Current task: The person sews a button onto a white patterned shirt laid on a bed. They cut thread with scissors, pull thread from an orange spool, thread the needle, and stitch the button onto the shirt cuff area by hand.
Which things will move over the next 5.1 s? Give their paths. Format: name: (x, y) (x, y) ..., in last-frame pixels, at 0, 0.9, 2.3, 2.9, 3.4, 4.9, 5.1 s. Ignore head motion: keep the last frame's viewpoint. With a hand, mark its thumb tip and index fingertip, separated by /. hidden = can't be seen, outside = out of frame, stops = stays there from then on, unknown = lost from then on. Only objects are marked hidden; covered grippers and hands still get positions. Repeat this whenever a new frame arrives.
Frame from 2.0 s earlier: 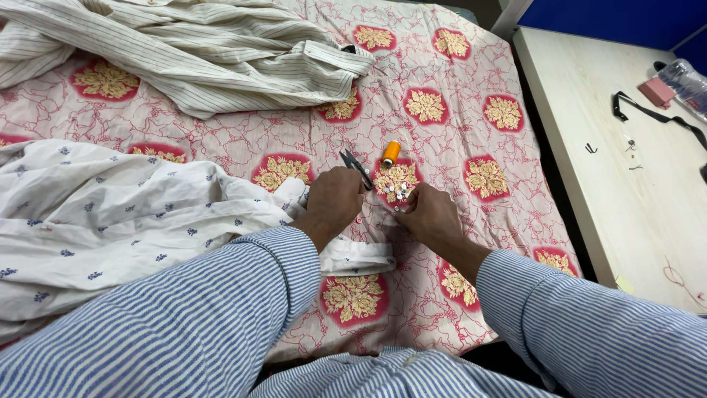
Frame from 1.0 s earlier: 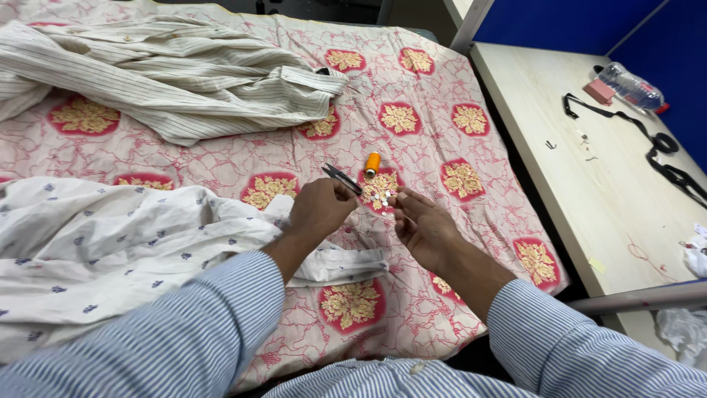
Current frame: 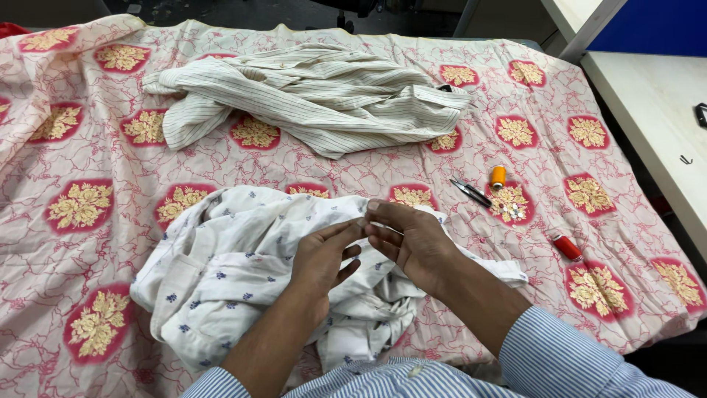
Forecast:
orange thread spool: (498, 177) (498, 177) (498, 177) (498, 177) (490, 170) (426, 168) (435, 167)
sewing needle: (389, 229) (345, 224) hidden hidden (345, 251) hidden (322, 199)
left hand: (358, 225)/(365, 226) (343, 229)/(341, 226) (362, 251)/(363, 249) (362, 253)/(360, 251) (355, 255)/(348, 252) (351, 152)/(368, 156) (308, 162)/(337, 187)
right hand: (379, 203)/(370, 208) (361, 220)/(355, 222) (513, 233)/(520, 219) (511, 201)/(524, 176) (481, 181)/(494, 169) (438, 184)/(431, 167) (441, 189)/(440, 165)

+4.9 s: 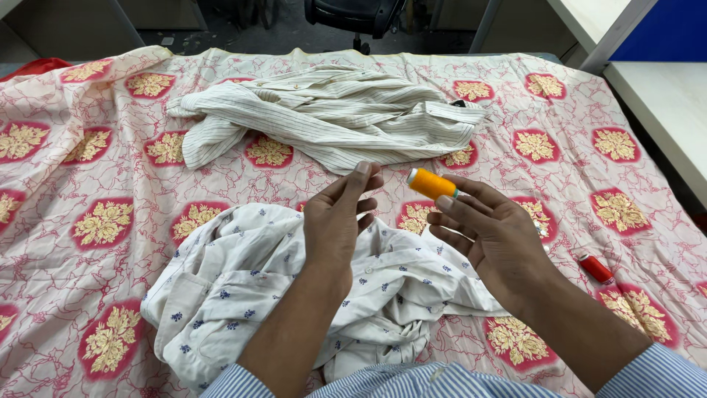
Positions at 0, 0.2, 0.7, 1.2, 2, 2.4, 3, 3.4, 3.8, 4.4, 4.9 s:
orange thread spool: (433, 185) (442, 184) (421, 187) (396, 190) (350, 227) (359, 277) (356, 265) (351, 255) (342, 260) (372, 250) (383, 267)
left hand: (360, 169)/(378, 173) (319, 180)/(347, 204) (417, 183)/(414, 174) (373, 181)/(392, 184) (383, 225)/(369, 220) (360, 292)/(372, 282) (381, 273)/(382, 280) (387, 257)/(382, 263) (376, 257)/(379, 264) (405, 246)/(393, 252) (402, 261)/(401, 266)
right hand: (451, 201)/(443, 184) (454, 206)/(454, 181) (439, 206)/(438, 183) (454, 192)/(439, 197) (401, 269)/(395, 267) (393, 291)/(394, 288) (398, 274)/(397, 267) (422, 256)/(427, 252) (430, 253)/(435, 254) (411, 239)/(396, 245) (429, 231)/(411, 231)

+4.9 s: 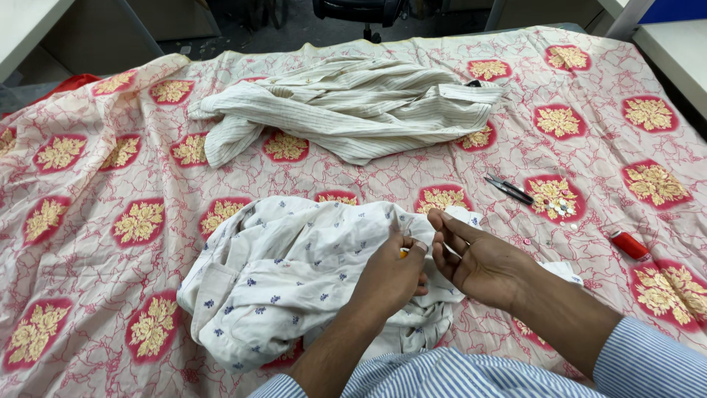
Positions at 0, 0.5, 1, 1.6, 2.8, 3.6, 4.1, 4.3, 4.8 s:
white shirt with blue print: (320, 282) (320, 282) (320, 282) (320, 282) (324, 269) (344, 268) (332, 273) stops
orange thread spool: (403, 253) (397, 278) (426, 266) (495, 267) (488, 299) (489, 229) (490, 210) (512, 272) (483, 287)
sewing needle: hidden hidden hidden hidden (385, 278) (365, 181) (335, 181) (373, 267) hidden
left hand: (422, 246)/(421, 251) (402, 280)/(396, 269) (431, 264)/(417, 256) (379, 232)/(373, 227) (396, 281)/(393, 271) (372, 185)/(367, 181) (345, 180)/(339, 181) (378, 270)/(385, 267) (356, 270)/(360, 262)
right hand: (448, 215)/(430, 216) (454, 226)/(438, 227) (457, 213)/(441, 223) (491, 239)/(476, 245) (465, 270)/(456, 266) (470, 203)/(464, 203) (481, 180)/(473, 179) (497, 241)/(482, 241) (466, 263)/(452, 268)

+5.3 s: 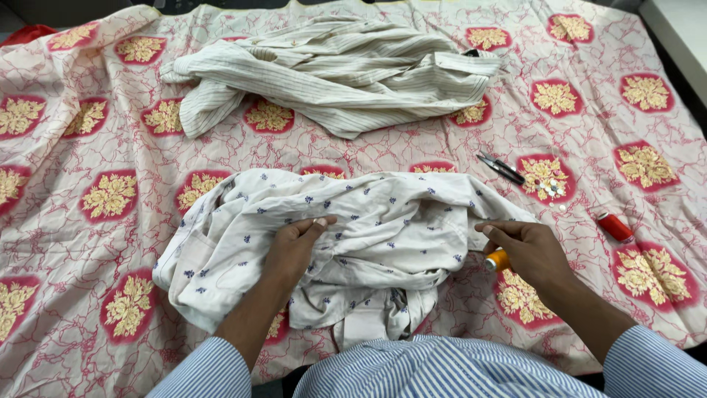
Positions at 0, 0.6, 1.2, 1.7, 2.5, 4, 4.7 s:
orange thread spool: (499, 260) (544, 244) (562, 255) stops
left hand: (325, 220)/(337, 219) (369, 226)/(367, 258) (414, 235)/(407, 247) (412, 271)/(399, 279) (343, 274)/(356, 277) (386, 235)/(396, 234) (459, 234)/(467, 231)
right hand: (490, 230)/(480, 229) (531, 217)/(533, 217) (423, 237)/(412, 231) (427, 255)/(420, 265) (516, 249)/(504, 250) (495, 200)/(512, 225) (513, 180)/(515, 196)

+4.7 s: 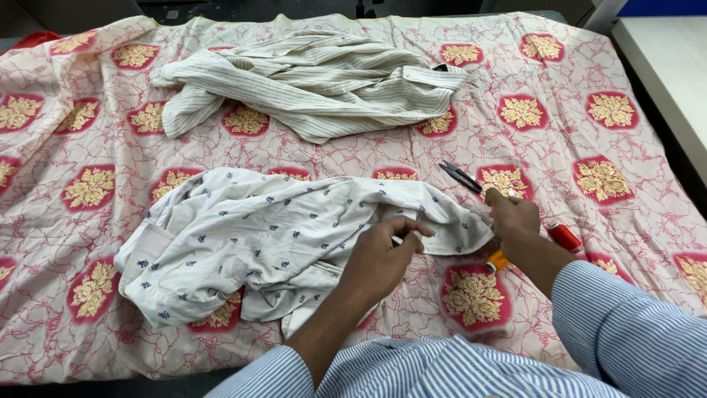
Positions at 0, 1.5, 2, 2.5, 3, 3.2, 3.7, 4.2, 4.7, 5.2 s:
orange thread spool: (498, 260) (498, 260) (498, 260) (498, 260) hidden hidden hidden (484, 273) (478, 198) (493, 262)
sewing needle: hidden (470, 220) (435, 211) (398, 201) (364, 119) (344, 69) hidden hidden hidden hidden
left hand: (415, 238)/(425, 235) (455, 222)/(458, 201) (432, 221)/(426, 216) (412, 208)/(407, 203) (358, 109)/(338, 109) (329, 52)/(309, 57) (355, 149)/(365, 144) (345, 172)/(354, 170) (376, 196)/(384, 198) (384, 239)/(389, 243)
right hand: (479, 190)/(482, 206) (467, 201)/(461, 212) (438, 223)/(434, 238) (477, 241)/(484, 231) (467, 254)/(471, 242) (477, 251)/(480, 240) (486, 259)/(488, 248) (499, 259)/(513, 251) (512, 177)/(504, 179) (490, 242)/(493, 251)

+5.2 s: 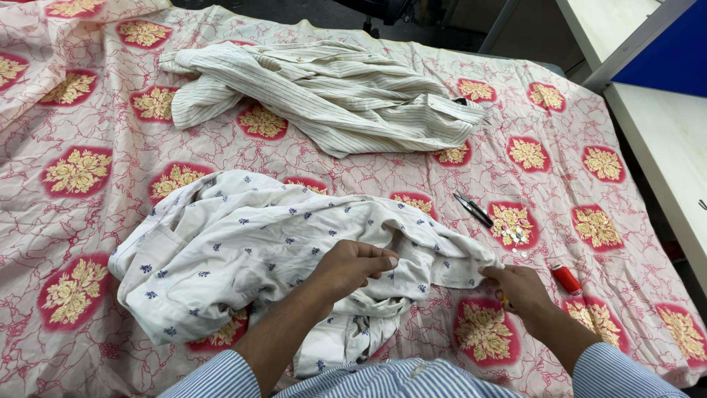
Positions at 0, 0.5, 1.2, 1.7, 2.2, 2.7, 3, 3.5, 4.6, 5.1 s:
white shirt with blue print: (276, 263) (275, 263) (278, 260) (278, 260) (278, 260) (278, 260) (278, 260) (278, 260) (319, 241) (319, 232)
orange thread spool: (503, 297) (477, 281) (422, 246) (456, 245) (523, 261) (503, 264) (509, 249) (491, 267) hidden (492, 243)
left hand: (393, 262)/(394, 265) (380, 267)/(382, 269) (369, 224)/(374, 225) (376, 224)/(379, 227) (373, 235)/(376, 238) (446, 246)/(452, 244) (436, 253)/(443, 257) (292, 223)/(301, 219) (247, 182)/(243, 178) (255, 145)/(248, 139)
right hand: (483, 273)/(483, 281) (471, 284)/(466, 275) (386, 226)/(379, 228) (437, 215)/(428, 216) (519, 236)/(510, 233) (476, 234)/(470, 238) (469, 218)/(459, 228) (471, 242)/(454, 246) (498, 200)/(493, 197) (478, 204)/(491, 197)

